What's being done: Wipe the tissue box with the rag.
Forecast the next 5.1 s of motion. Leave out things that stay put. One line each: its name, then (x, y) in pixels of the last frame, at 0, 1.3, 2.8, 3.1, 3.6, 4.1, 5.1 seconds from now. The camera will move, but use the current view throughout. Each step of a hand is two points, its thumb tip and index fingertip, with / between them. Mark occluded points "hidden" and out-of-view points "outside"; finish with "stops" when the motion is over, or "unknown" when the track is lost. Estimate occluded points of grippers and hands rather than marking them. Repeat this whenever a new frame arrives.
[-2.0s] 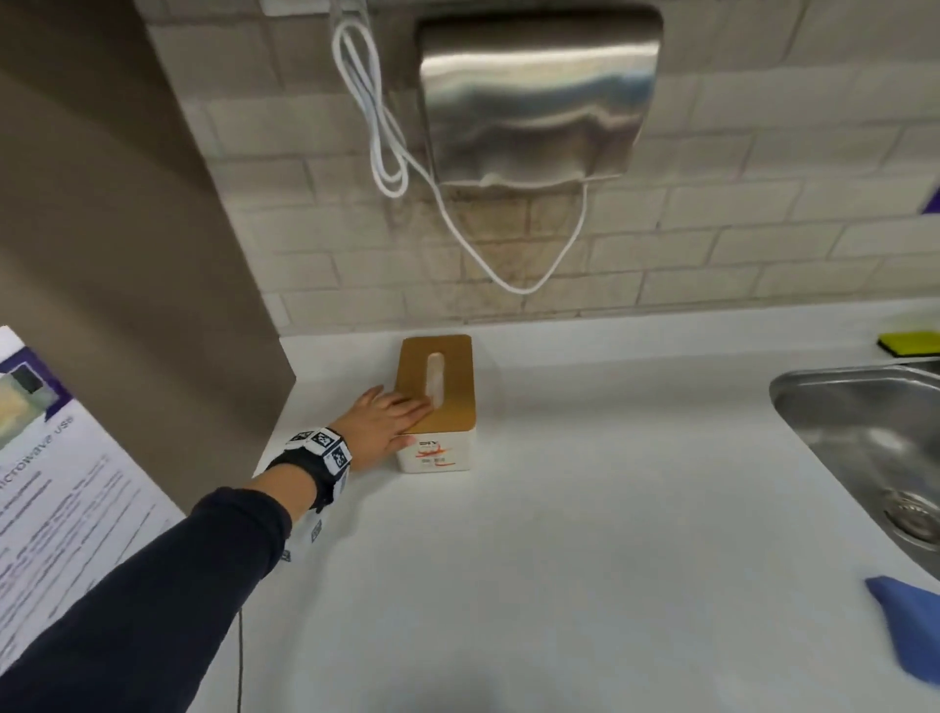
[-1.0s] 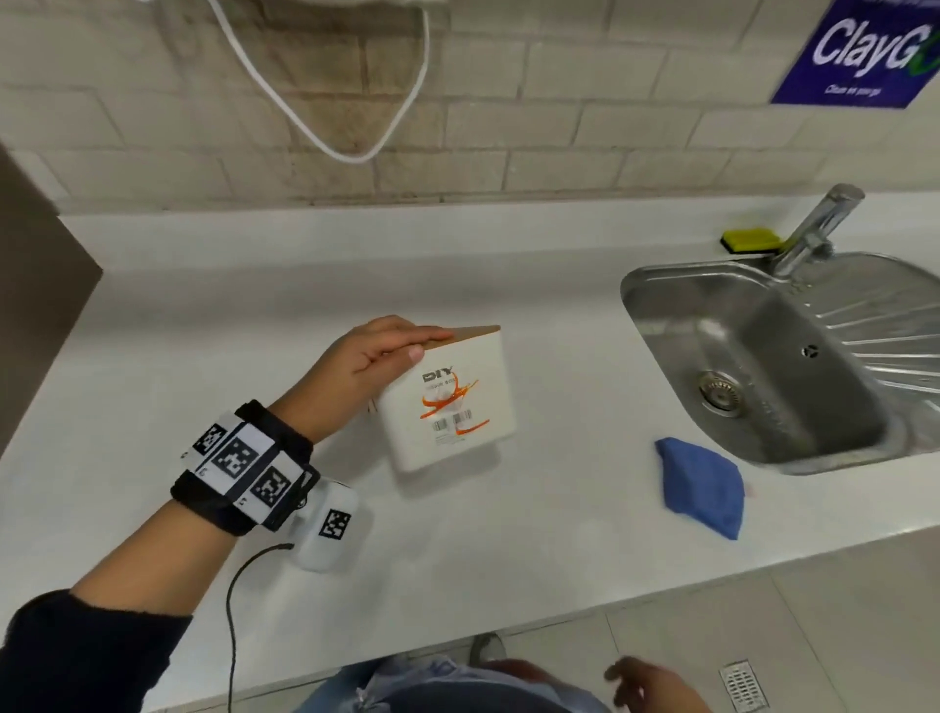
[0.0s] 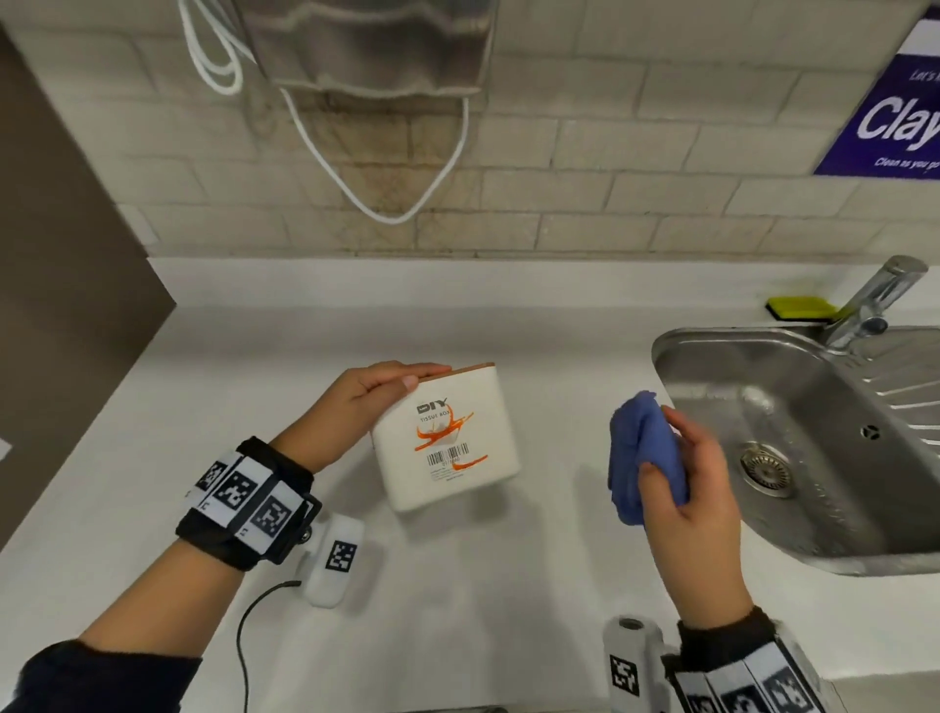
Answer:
white tissue box with wooden lid: (445, 437) (425, 412) (426, 459) (398, 456) (396, 502) (396, 491) (400, 484)
blue rag: (643, 456) (431, 469) (546, 496) (507, 522) (474, 424) (340, 517) (360, 565)
left hand: (420, 376)/(451, 369) (405, 347)/(438, 340) (388, 529)/(421, 472) (420, 548)/(409, 486) (332, 491)/(358, 462) (301, 475)/(354, 463) (306, 472)/(355, 453)
right hand: (642, 458)/(658, 411) (411, 507)/(410, 472) (537, 477)/(525, 479) (495, 512)/(487, 504) (469, 415)/(469, 408) (329, 544)/(310, 508) (372, 616)/(339, 609)

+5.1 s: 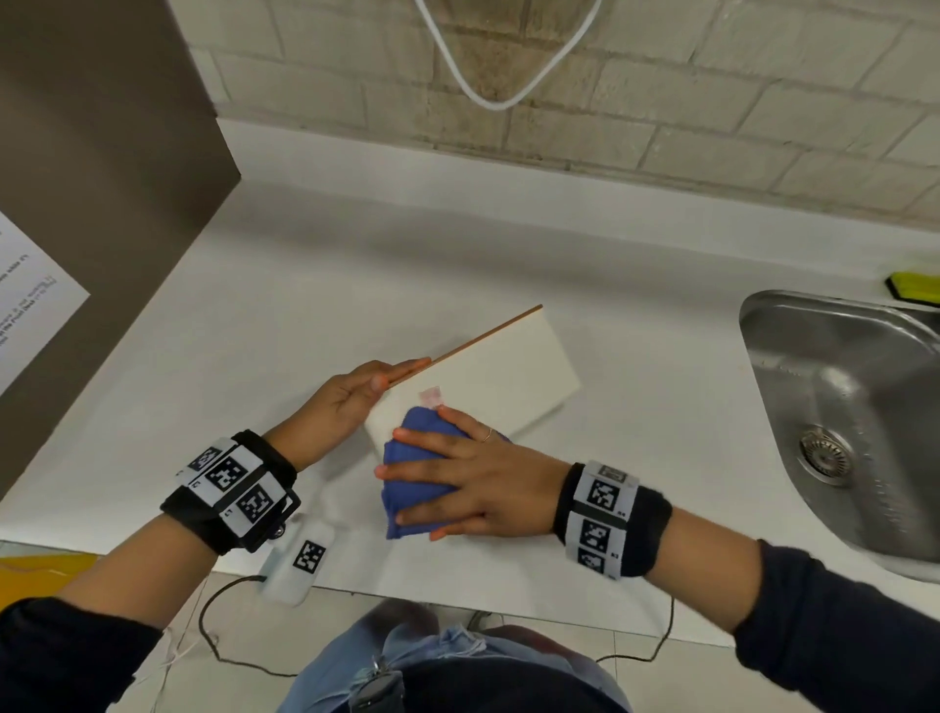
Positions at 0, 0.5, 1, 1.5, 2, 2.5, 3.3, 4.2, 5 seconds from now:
white tissue box with wooden lid: (472, 400) (477, 404) (484, 408) (471, 394) (461, 406) (436, 377) (414, 353) (383, 329) (407, 337)
blue rag: (420, 470) (533, 422) (614, 401) (450, 423) (637, 446) (628, 462) (459, 320) (421, 294) (435, 372)
left hand: (383, 370)/(426, 360) (394, 379)/(430, 363) (415, 397)/(445, 364) (398, 378)/(428, 351) (393, 435)/(430, 374) (530, 469)/(502, 392) (372, 313)/(409, 283) (332, 278)/(380, 260) (351, 283)/(393, 271)
right hand: (427, 519)/(396, 506) (525, 455)/(492, 455) (614, 420)/(599, 405) (453, 437)/(437, 429) (660, 432)/(636, 413) (638, 452)/(614, 425) (471, 311)/(458, 272) (439, 263)/(413, 268) (413, 429)/(403, 408)

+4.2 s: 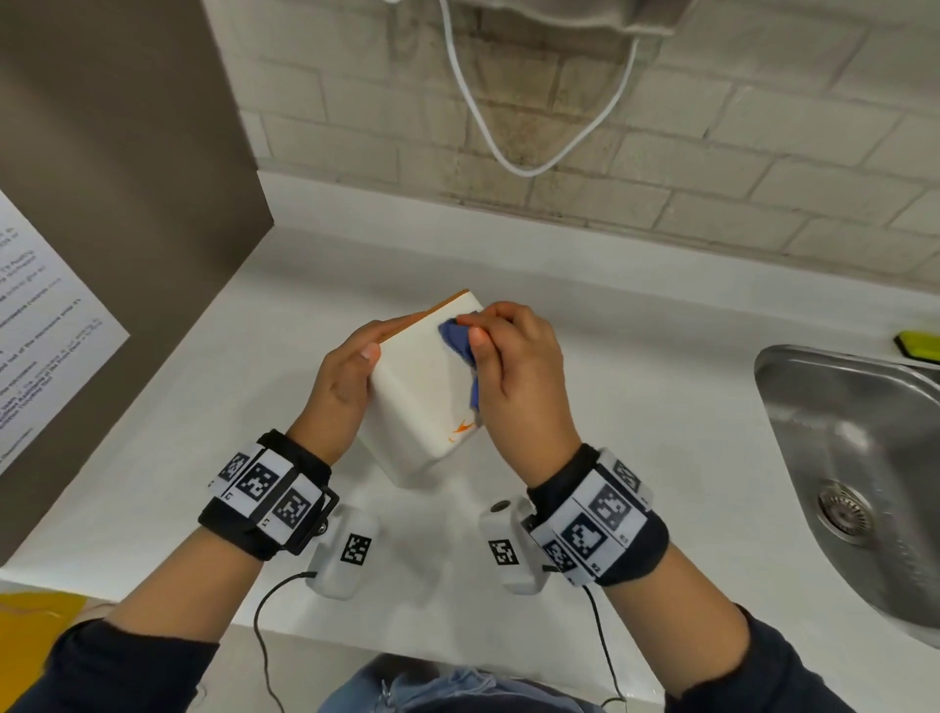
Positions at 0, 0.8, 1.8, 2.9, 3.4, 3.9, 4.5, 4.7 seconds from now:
white tissue box with wooden lid: (426, 385) (451, 395) (477, 424) (469, 416) (466, 411) (462, 397) stops
blue rag: (464, 353) (477, 430) (557, 437) (479, 467) (606, 407) (634, 522) (603, 556) (598, 551)
left hand: (381, 337)/(425, 319) (401, 343)/(439, 331) (428, 362)/(466, 352) (422, 332)/(459, 341) (417, 333)/(460, 347) (406, 336)/(448, 337) (393, 352)/(440, 338) (396, 351)/(445, 341)
right hand: (485, 326)/(455, 327) (455, 488)/(444, 465) (552, 412)/(535, 415) (431, 498)/(435, 482) (632, 336)/(604, 346) (617, 482)/(613, 467) (609, 494)/(596, 461) (617, 564)/(592, 495)

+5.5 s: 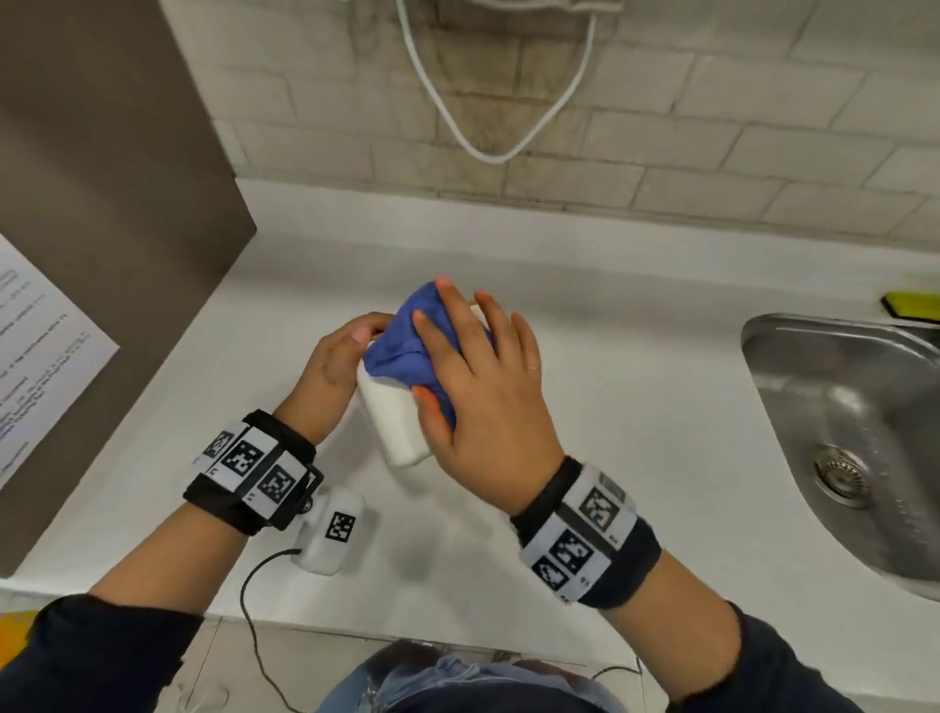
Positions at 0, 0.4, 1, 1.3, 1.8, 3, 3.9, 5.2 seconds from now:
white tissue box with wooden lid: (423, 382) (434, 381) (428, 391) (426, 398) (460, 404) (407, 419) (407, 421) (399, 415)
blue rag: (417, 347) (395, 401) (467, 394) (472, 332) (556, 444) (542, 395) (494, 425) (433, 358)
left hand: (378, 320)/(416, 323) (386, 315)/(416, 324) (389, 317)/(426, 322) (392, 319)/(430, 325) (406, 345)/(442, 335) (386, 435)/(393, 396) (340, 393)/(366, 380) (332, 384)/(370, 386)
right hand: (424, 389)/(420, 322) (386, 436)/(382, 401) (449, 415)/(452, 383) (457, 346)/(472, 309) (551, 444)/(549, 427) (547, 363)/(542, 350) (502, 426)/(488, 423) (427, 370)/(421, 344)

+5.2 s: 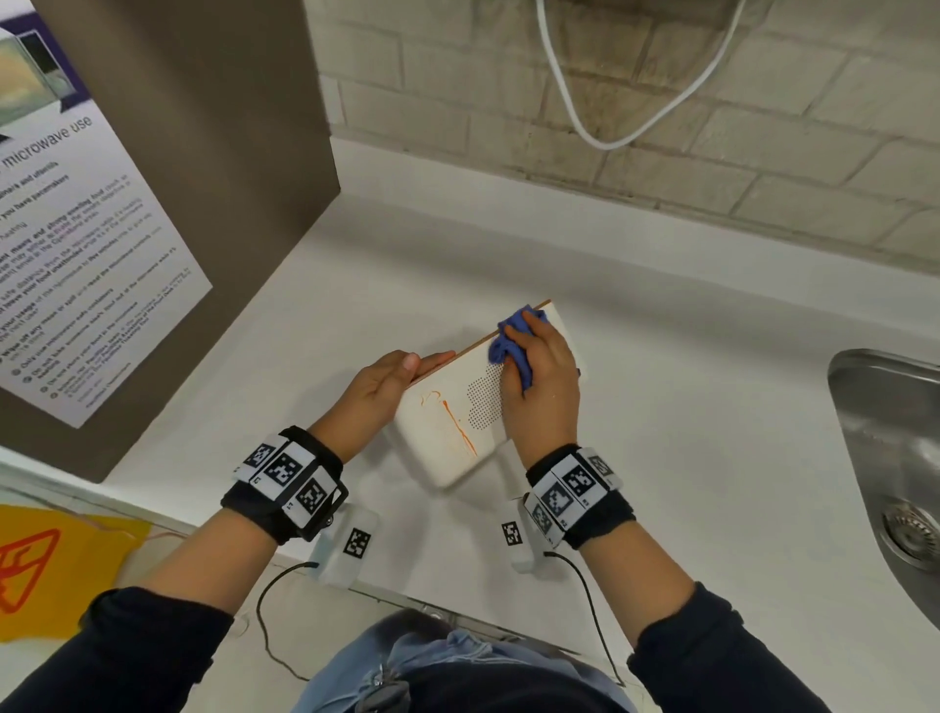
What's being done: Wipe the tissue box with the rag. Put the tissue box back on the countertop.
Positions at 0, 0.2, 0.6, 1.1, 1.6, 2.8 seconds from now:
white tissue box with wooden lid: (482, 394) (483, 390) (485, 385) (478, 384) (483, 393) (463, 370)
blue rag: (515, 343) (471, 368) (422, 424) (471, 439) (510, 426) (739, 480)
left hand: (424, 353)/(454, 360) (414, 344)/(446, 352) (406, 339)/(453, 357) (409, 346)/(440, 346) (430, 376)/(451, 354) (557, 441)/(542, 373)
right hand: (508, 353)/(506, 326) (472, 377)/(458, 359) (411, 442)/(401, 415) (477, 446)/(454, 443) (513, 439)/(505, 452) (744, 472)/(726, 465)

